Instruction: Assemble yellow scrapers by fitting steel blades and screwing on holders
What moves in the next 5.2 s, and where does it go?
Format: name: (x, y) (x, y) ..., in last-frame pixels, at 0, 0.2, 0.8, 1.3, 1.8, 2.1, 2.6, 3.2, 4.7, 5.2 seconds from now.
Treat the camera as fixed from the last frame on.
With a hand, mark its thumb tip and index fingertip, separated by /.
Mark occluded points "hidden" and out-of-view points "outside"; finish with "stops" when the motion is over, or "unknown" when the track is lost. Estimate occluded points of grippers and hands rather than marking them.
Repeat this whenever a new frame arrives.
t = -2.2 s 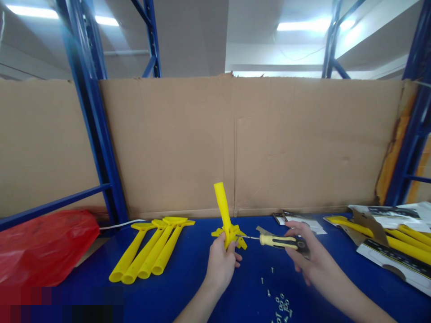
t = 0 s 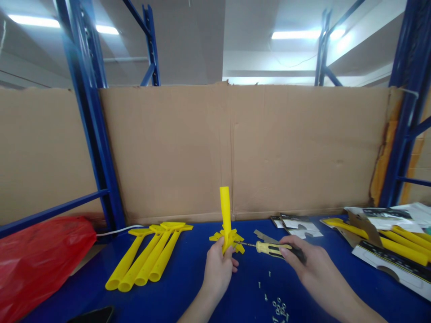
yellow scraper with fitted blade: (226, 220) (227, 220) (220, 219) (218, 220) (237, 221) (241, 225) (259, 242) (305, 223) (337, 253) (337, 253)
cream and black screwdriver: (273, 250) (274, 251) (271, 257) (276, 247) (274, 259) (263, 272) stops
yellow scraper handle: (154, 254) (154, 254) (154, 254) (154, 254) (154, 254) (154, 254) (154, 254) (154, 254) (200, 227) (217, 258)
left hand: (233, 244)/(230, 239) (234, 243)/(231, 240) (232, 239)/(229, 235) (233, 238)/(227, 238) (236, 237)/(233, 237) (236, 228)/(233, 239) (236, 226)/(242, 240) (194, 233)/(193, 231) (205, 224)/(201, 222) (224, 227)/(222, 227)
right hand: (279, 244)/(278, 251) (279, 243)/(277, 252) (273, 256)/(265, 246) (280, 246)/(273, 245) (276, 256)/(271, 254) (280, 242)/(279, 225) (282, 248)/(269, 237) (319, 233)/(307, 221) (290, 246)/(285, 241) (294, 248)/(287, 245)

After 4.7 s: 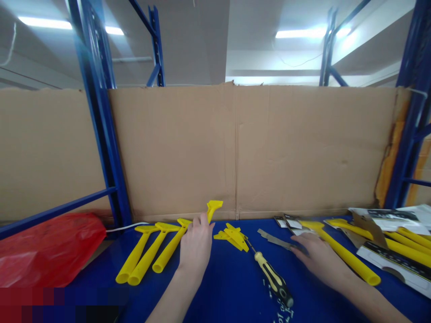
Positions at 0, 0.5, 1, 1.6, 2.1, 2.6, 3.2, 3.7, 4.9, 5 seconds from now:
yellow scraper handle: (205, 224) (223, 255) (232, 265) (233, 267) (235, 269) (235, 270) (236, 272) (237, 272) (239, 279) (241, 281)
steel scraper blade: (284, 243) (289, 243) (287, 233) (292, 236) (293, 234) (297, 238) (292, 234) (306, 241) (286, 247) (284, 248)
left hand: (210, 222)/(205, 220) (228, 225)/(226, 225) (234, 230)/(233, 231) (236, 232)/(236, 233) (238, 234)/(237, 234) (239, 236)/(237, 235) (241, 237)/(238, 236) (241, 237)/(239, 235) (251, 242)/(251, 242) (257, 247)/(256, 248)
right hand: (293, 245)/(288, 240) (297, 247)/(290, 244) (296, 233)/(292, 236) (290, 226)/(300, 238) (293, 224)/(300, 241) (295, 225)/(303, 234) (295, 225)/(300, 231) (294, 224)/(296, 233) (280, 241)/(280, 237) (279, 242)/(280, 239)

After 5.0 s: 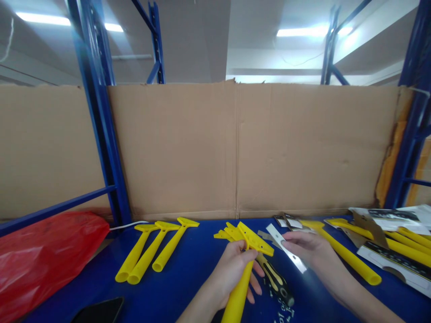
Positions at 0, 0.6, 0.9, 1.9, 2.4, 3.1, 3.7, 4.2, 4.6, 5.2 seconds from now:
cream and black screwdriver: (269, 271) (269, 271) (269, 271) (269, 271) (269, 271) (269, 271) (271, 249) (284, 248) stops
yellow scraper handle: (242, 281) (265, 294) (262, 292) (268, 290) (268, 287) (261, 278) (252, 276) (252, 275) (253, 278) (255, 280)
steel scraper blade: (286, 248) (273, 253) (270, 254) (264, 246) (259, 242) (248, 231) (237, 225) (237, 227) (241, 231) (245, 235)
left hand: (258, 247)/(256, 248) (280, 266)/(280, 265) (268, 245)/(272, 260) (261, 240)/(259, 249) (256, 239)/(258, 245) (238, 232)/(242, 232) (229, 227)/(231, 229) (229, 230)/(231, 230) (234, 232)/(237, 232) (235, 230)/(239, 235)
right hand: (281, 242)/(281, 239) (271, 251)/(273, 255) (269, 253)/(271, 269) (271, 246)/(285, 266) (270, 240)/(279, 258) (260, 228)/(260, 244) (273, 253)/(265, 241) (268, 231)/(267, 228) (254, 228)/(249, 241) (255, 233)/(253, 239)

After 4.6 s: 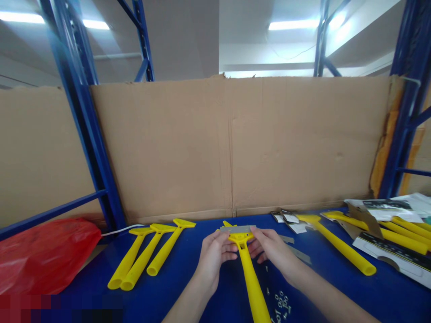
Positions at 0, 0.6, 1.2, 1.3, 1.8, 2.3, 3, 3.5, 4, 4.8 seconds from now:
yellow scraper handle: (251, 276) (253, 278) (258, 278) (258, 278) (267, 277) (277, 271) (277, 273) (274, 275) (269, 277) (268, 276)
steel scraper blade: (238, 230) (242, 233) (245, 230) (246, 230) (248, 231) (256, 226) (255, 228) (254, 230) (248, 234) (247, 235)
yellow blade holder plate: hidden hidden hidden hidden hidden (230, 238) (232, 243) (218, 229) (212, 228) (209, 217)
left hand: (230, 231)/(234, 231) (232, 229)/(236, 234) (234, 227)/(237, 232) (235, 228)/(239, 233) (237, 229)/(240, 236) (220, 229)/(224, 233) (234, 247)/(233, 243) (221, 226)/(217, 225) (214, 218)/(216, 222) (207, 216)/(211, 214)
right hand: (250, 225)/(246, 239) (252, 231)/(250, 237) (244, 233)/(238, 249) (245, 234)/(238, 250) (247, 233)/(243, 248) (258, 228)/(254, 240) (257, 231)/(253, 244) (254, 235)/(250, 245) (250, 250)/(248, 252) (250, 251)/(249, 253)

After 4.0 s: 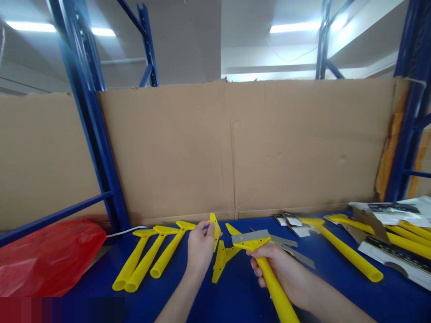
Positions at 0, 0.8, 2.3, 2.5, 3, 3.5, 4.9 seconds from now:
yellow scraper handle: (272, 281) (271, 280) (268, 257) (267, 252) (264, 247) (266, 251) (266, 261)
steel scraper blade: (251, 237) (250, 237) (249, 217) (247, 214) (242, 211) (242, 213) (239, 220)
yellow blade holder plate: (215, 231) (211, 220) (227, 217) (225, 217) (214, 218) (222, 211) (241, 218)
left hand: (217, 220)/(218, 224) (210, 218)/(214, 216) (223, 223)/(220, 213) (221, 222)/(217, 216) (212, 220)/(209, 215) (217, 215)/(216, 212) (229, 221)/(230, 222)
right hand: (252, 253)/(250, 255) (252, 254)/(251, 257) (250, 228)/(251, 228) (249, 225)/(250, 226) (250, 230)/(247, 223) (251, 231)/(250, 226) (251, 238)/(248, 232)

